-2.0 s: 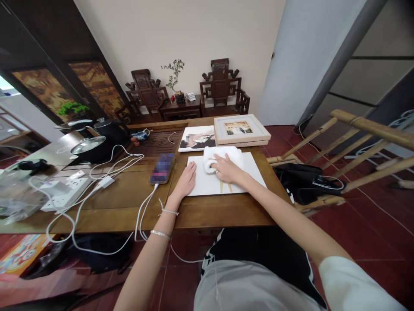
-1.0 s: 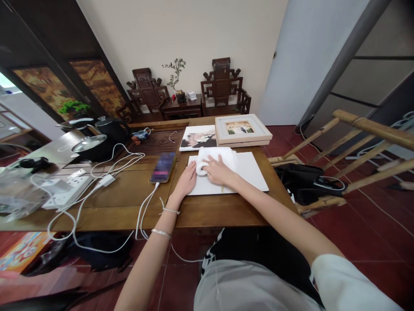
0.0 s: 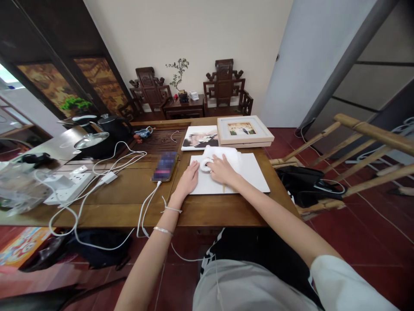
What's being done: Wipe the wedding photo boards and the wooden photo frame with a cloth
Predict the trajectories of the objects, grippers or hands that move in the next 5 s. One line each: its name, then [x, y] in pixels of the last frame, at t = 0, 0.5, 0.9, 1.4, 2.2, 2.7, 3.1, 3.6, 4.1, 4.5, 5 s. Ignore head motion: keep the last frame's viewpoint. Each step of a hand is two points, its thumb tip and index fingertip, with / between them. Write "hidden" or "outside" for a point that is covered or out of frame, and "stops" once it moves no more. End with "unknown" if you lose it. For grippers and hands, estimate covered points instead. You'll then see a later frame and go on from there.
white fluffy cloth: [221, 158] [216, 183] [225, 157] [237, 166] [259, 182] [246, 156] [253, 168] [258, 174] [252, 162] [262, 185] [246, 153]
left hand: [197, 170]/[201, 162] [192, 163]/[195, 156] [200, 169]/[204, 164] stops
right hand: [212, 171]/[205, 166] [221, 201]/[211, 204] [221, 162]/[213, 163] unknown

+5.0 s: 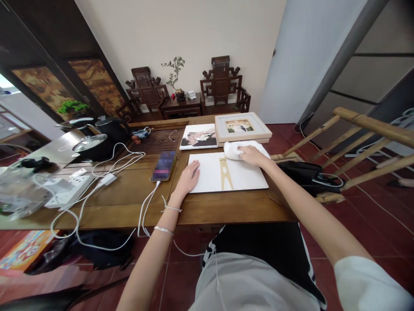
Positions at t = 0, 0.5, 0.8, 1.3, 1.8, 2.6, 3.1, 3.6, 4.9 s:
white fluffy cloth: [245, 150] [264, 186] [251, 166] [228, 158] [232, 180] [226, 160] [230, 179] [218, 150] [211, 163]
left hand: [199, 170]/[202, 164] [199, 170]/[202, 164] [199, 171]/[202, 163] [198, 171]/[201, 163] [198, 171]/[202, 163] [198, 171]/[202, 163] [198, 171]/[202, 163] [198, 170]/[202, 163] [186, 159]/[192, 154]
right hand: [243, 154]/[237, 155] [266, 203]/[251, 203] [250, 174]/[242, 173] [222, 167]/[214, 166] [229, 196]/[217, 194] [220, 165]/[214, 167] [223, 193]/[214, 193] [210, 155]/[206, 155] [204, 176]/[198, 176]

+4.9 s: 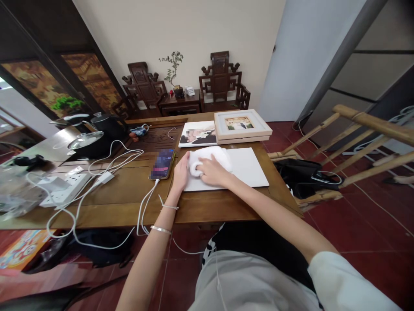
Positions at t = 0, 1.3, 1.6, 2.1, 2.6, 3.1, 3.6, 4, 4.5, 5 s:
white fluffy cloth: [210, 161] hidden [241, 150] [264, 180] [248, 151] [250, 159] [255, 173] [243, 147] [258, 177] [244, 158]
left hand: [185, 157]/[191, 152] [198, 169]/[201, 161] stops

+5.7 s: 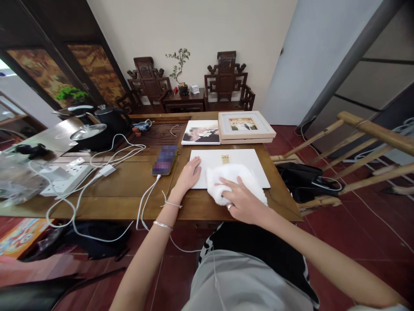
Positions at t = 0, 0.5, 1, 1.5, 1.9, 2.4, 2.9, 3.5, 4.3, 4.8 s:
white fluffy cloth: [234, 183] [220, 155] [221, 158] [225, 174] [221, 153] [220, 180] [220, 150] [229, 148] [262, 177] [245, 148]
left hand: [200, 167]/[203, 160] [200, 167]/[203, 159] [200, 167]/[204, 159] [199, 167]/[204, 160] [197, 161]/[200, 155] [192, 156]/[197, 152] [200, 166]/[204, 160] stops
right hand: [230, 203]/[217, 200] [213, 163]/[208, 163] [215, 168]/[210, 169] [217, 189]/[210, 186] [208, 161]/[204, 159] [217, 193]/[213, 196] [210, 154]/[208, 155] [224, 148]/[220, 148] [267, 187]/[260, 188] [242, 148]/[239, 150]

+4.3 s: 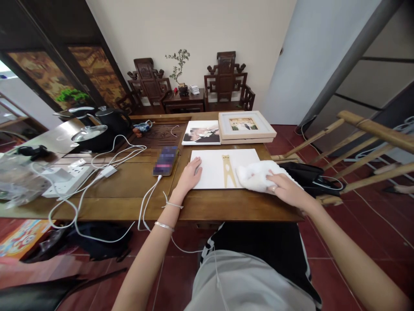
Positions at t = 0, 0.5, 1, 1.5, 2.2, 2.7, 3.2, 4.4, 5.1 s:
white fluffy cloth: [263, 177] [246, 148] [261, 177] [250, 157] [257, 173] [246, 160] [228, 150] [223, 150] [224, 170]
right hand: [268, 187]/[262, 188] [243, 148]/[240, 151] [258, 186]/[256, 192] [249, 160]/[246, 162] [258, 179]/[254, 182] [245, 159]/[243, 161] [224, 154]/[220, 156] [215, 158]/[212, 158] [225, 176]/[222, 180]

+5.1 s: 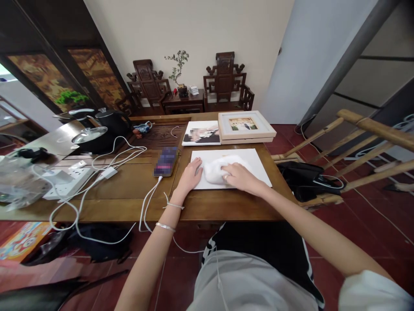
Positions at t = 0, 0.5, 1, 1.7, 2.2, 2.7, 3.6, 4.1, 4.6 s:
white fluffy cloth: [224, 170] [218, 156] [227, 162] [208, 150] [255, 155] [262, 177] [260, 166] [216, 166] [214, 152]
large wedding photo board with white back and stand: [228, 169] [228, 169] [228, 169] [228, 169] [228, 169] [228, 169] [228, 170] [229, 165] [229, 158]
left hand: [201, 169]/[205, 161] [197, 160]/[199, 154] [203, 164]/[204, 160] [202, 169]/[204, 162] [202, 169]/[204, 162] [202, 169]/[204, 162] [195, 161]/[192, 157] [177, 143]/[182, 140] [169, 154]/[179, 147]
right hand: [225, 176]/[222, 180] [210, 165]/[205, 165] [232, 166]/[233, 168] [205, 151]/[202, 153] [254, 159]/[251, 162] [270, 185]/[265, 187] [257, 177]/[249, 177] [216, 185]/[204, 183] [211, 175]/[205, 177]

